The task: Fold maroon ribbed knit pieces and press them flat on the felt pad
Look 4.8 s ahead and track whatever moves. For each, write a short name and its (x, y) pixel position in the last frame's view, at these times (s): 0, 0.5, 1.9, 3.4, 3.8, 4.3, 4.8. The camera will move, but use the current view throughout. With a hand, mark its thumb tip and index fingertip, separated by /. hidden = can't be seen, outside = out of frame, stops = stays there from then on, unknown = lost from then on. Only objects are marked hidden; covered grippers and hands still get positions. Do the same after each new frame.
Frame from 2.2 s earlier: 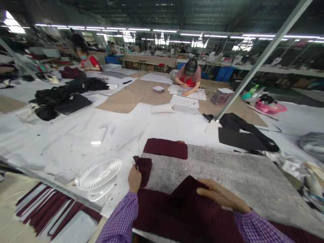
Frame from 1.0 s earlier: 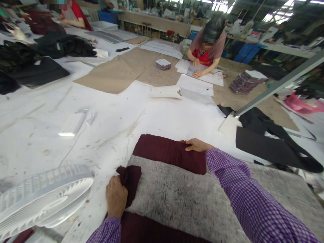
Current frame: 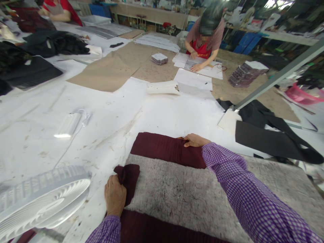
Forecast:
right hand: (184, 146)/(185, 144) (184, 145)/(185, 144) (184, 146)/(181, 143) (183, 146)/(182, 141) (184, 146)/(186, 143) (192, 147)/(195, 145) (191, 146)/(195, 147)

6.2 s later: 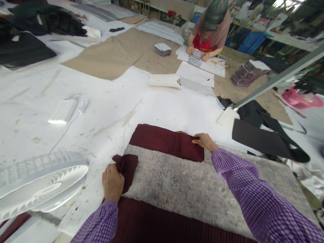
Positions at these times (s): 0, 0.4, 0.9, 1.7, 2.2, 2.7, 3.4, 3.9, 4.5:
right hand: (192, 140)/(194, 140) (192, 140)/(193, 139) (189, 141)/(180, 133) (185, 142)/(183, 137) (192, 142)/(194, 143) (191, 142)/(194, 142) (187, 139)/(181, 136) stops

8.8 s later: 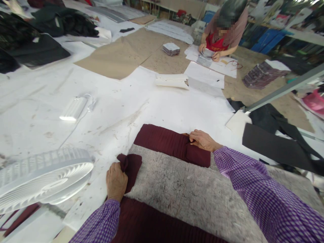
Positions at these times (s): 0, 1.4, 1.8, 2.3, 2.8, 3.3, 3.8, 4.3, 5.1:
right hand: (190, 143)/(192, 143) (203, 148)/(204, 148) (204, 148)/(208, 144) (211, 152)/(209, 145) (214, 151)/(213, 144) (212, 150)/(210, 143) (211, 149)/(210, 141) (182, 145)/(186, 136) (131, 163)/(131, 151)

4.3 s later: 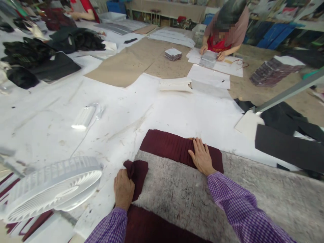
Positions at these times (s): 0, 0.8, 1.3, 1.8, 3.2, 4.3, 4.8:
small bundle of maroon knit pieces: (137, 176) (135, 176) (136, 177) (112, 226) hidden hidden hidden
left hand: (126, 177)/(129, 173) (128, 175)/(129, 172) (132, 174)/(129, 169) (98, 222)/(106, 201) unknown
right hand: (188, 150)/(193, 140) (137, 170)/(137, 158) outside outside unknown

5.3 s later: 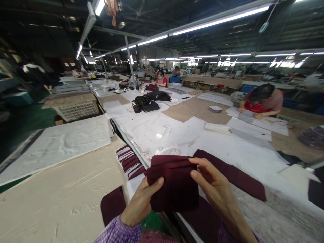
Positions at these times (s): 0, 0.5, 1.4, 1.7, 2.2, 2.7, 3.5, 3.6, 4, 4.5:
small bundle of maroon knit pieces: (174, 183) (174, 184) (175, 188) (175, 188) (176, 189) (175, 190) (177, 183) (178, 182) (178, 182) (180, 180)
left hand: (164, 178)/(166, 167) (166, 180)/(170, 168) (168, 179)/(174, 172) (171, 180)/(177, 174) (172, 183)/(179, 175) (170, 182)/(176, 176) (169, 176)/(170, 167) (167, 172)/(169, 163) (161, 160)/(171, 158) (164, 166)/(169, 160)
right hand: (192, 171)/(189, 162) (187, 174)/(184, 170) (189, 174)/(182, 169) (184, 174)/(176, 171) (187, 174)/(177, 176) (183, 182)/(177, 182) (191, 168)/(188, 170) (190, 167)/(190, 172) (189, 166)/(192, 176) (189, 161)/(191, 168)

